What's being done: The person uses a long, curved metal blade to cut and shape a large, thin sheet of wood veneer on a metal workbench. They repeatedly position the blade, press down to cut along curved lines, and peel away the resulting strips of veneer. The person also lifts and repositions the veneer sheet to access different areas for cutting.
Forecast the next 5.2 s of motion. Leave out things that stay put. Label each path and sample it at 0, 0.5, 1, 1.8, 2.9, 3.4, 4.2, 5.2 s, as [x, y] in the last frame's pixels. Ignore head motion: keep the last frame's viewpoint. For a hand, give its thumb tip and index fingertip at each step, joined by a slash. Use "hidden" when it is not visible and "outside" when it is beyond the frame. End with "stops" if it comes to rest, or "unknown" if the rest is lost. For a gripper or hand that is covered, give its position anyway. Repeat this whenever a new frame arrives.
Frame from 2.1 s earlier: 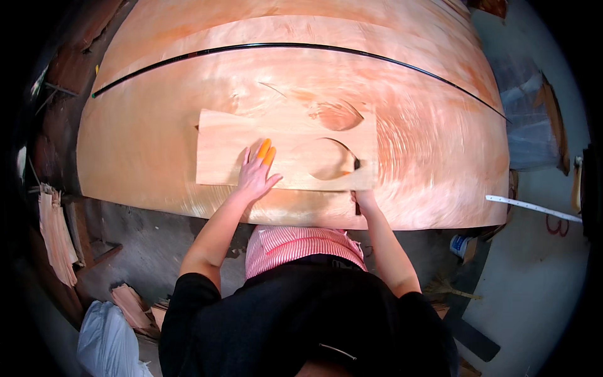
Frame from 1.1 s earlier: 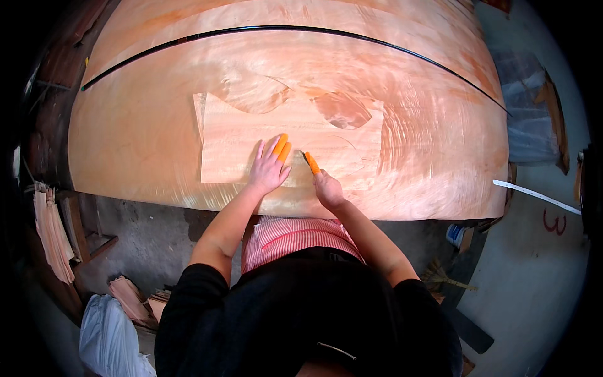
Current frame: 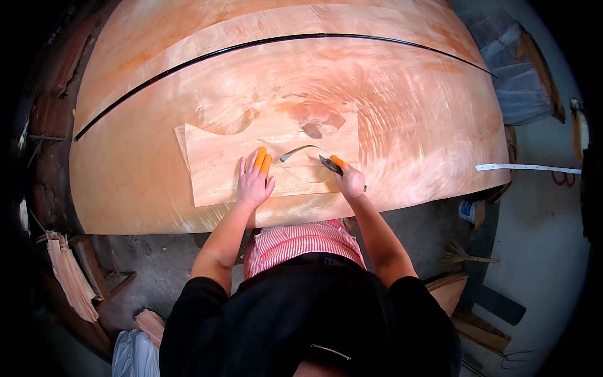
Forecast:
pale veneer sheet with cut-outs: [271, 158] [269, 158] [262, 141] [227, 64] stops
black flat knife: [335, 168] [381, 165] [382, 189] [358, 183] [371, 193] [389, 195] [387, 195] [383, 194]
leaf-shaped veneer patch: [311, 165] [397, 133] [372, 156] [328, 156] [332, 181] [361, 168] stops
ring-shaped brown veneer scrap: hidden [328, 144] [328, 144] [328, 144] [328, 144] [322, 145] [318, 146] [305, 153]
left hand: [274, 178]/[268, 157] [260, 173]/[246, 150] [235, 152]/[232, 141] [308, 157]/[312, 162] [310, 155]/[313, 151] [288, 146]/[290, 140] [315, 146]/[313, 138] [294, 157]/[289, 151]
right hand: [336, 171]/[342, 167] [376, 151]/[376, 157] [375, 180]/[373, 182] [348, 185]/[350, 186] [358, 193]/[359, 198] [380, 186]/[382, 192] [379, 185]/[381, 191] [374, 184]/[375, 190]

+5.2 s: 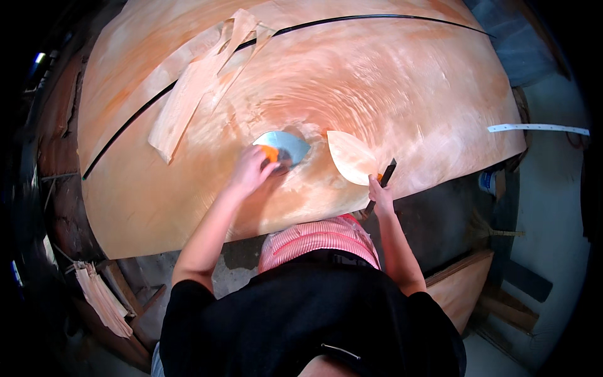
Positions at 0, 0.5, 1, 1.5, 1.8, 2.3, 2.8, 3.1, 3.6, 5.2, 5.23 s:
black flat knife: [382, 186] [366, 176] [363, 179] [354, 174] [317, 143] [313, 135] [314, 135] [315, 134] [315, 135] [514, 135] [509, 127]
leaf-shaped veneer patch: [352, 157] [329, 152] [325, 155] [312, 154] [274, 156] [273, 154] [274, 153] [274, 155] [275, 154] [272, 151] [272, 151]
ring-shaped brown veneer scrap: [273, 165] [251, 193] [269, 195] [270, 210] [268, 215] stops
left hand: [276, 164]/[271, 159] [253, 220]/[245, 212] [269, 190]/[248, 168] [278, 209]/[271, 188] [253, 186]/[238, 172] [264, 182]/[249, 164] [262, 181]/[250, 165] [261, 182]/[249, 166] [264, 181]/[250, 164] [260, 179]/[240, 164] unknown
right hand: [371, 176]/[373, 182] [355, 169]/[361, 176] [351, 170]/[357, 176] [341, 167]/[347, 173] [306, 150]/[312, 150] [305, 144]/[316, 144] [307, 145]/[316, 144] [307, 144]/[313, 144] [308, 145]/[316, 144] [535, 116]/[529, 109] [529, 110]/[525, 105]

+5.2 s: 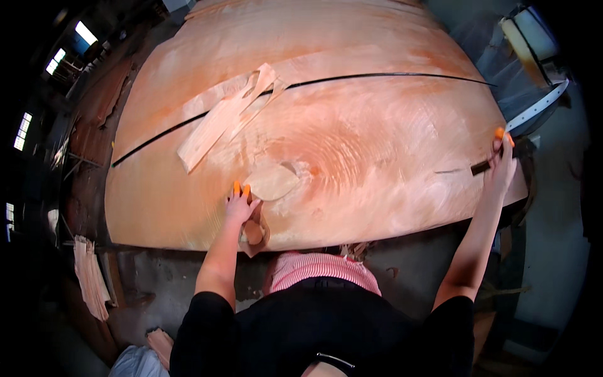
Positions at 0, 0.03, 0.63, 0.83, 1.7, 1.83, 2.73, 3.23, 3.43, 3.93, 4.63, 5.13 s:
black flat knife: [487, 165] [484, 160] [343, 196] [320, 181] [327, 201] [346, 194] [290, 171] [302, 195] [302, 200] [315, 194] [277, 206] [282, 249]
ring-shaped brown veneer scrap: [253, 232] [253, 232] [253, 232] [253, 232] [253, 232] [253, 232] [253, 232] [253, 232] [253, 232] [253, 232] [253, 228] [262, 248]
white perforated tape strip: [537, 107] [535, 106] [332, 200] [322, 190] [315, 198] [331, 192] [282, 183] [292, 205] [289, 211] [298, 194] [251, 185] [247, 186]
right hand: [507, 140]/[501, 136] [504, 138]/[499, 135] [335, 197]/[336, 198] [314, 184]/[317, 183] [325, 205]/[331, 207] [342, 200]/[346, 202] [282, 178]/[286, 182] [295, 199]/[297, 205] [293, 205]/[295, 210] [307, 202]/[310, 205] [267, 205]/[267, 205] [279, 257]/[280, 245]

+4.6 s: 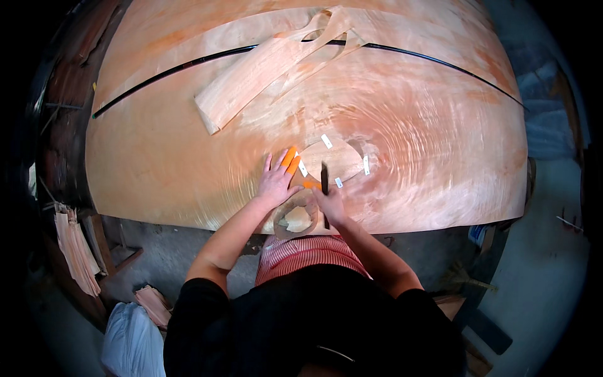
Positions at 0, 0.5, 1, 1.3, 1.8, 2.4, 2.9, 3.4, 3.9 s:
pale veneer sheet with cut-outs: [272, 59] [274, 61] [222, 173] [152, 218] [91, 244] [66, 257] [64, 246] hidden hidden
black flat knife: [325, 190] [318, 233] [323, 270] [292, 278] [185, 256] [113, 191] [114, 169] [114, 183] [104, 188]
left hand: [301, 187]/[299, 162] [223, 112]/[212, 103] [185, 255]/[181, 249] [161, 286]/[160, 283] [112, 296]/[113, 294] [81, 286]/[83, 285] [66, 266]/[60, 272] [62, 191]/[61, 184] [78, 142]/[81, 131]
right hand: [313, 189]/[310, 186] [315, 242]/[316, 228] [318, 272]/[321, 268] [289, 281]/[290, 275] [186, 260]/[184, 254] [113, 191]/[109, 187] [114, 172]/[114, 162] [113, 181]/[113, 169] [99, 182]/[107, 175]

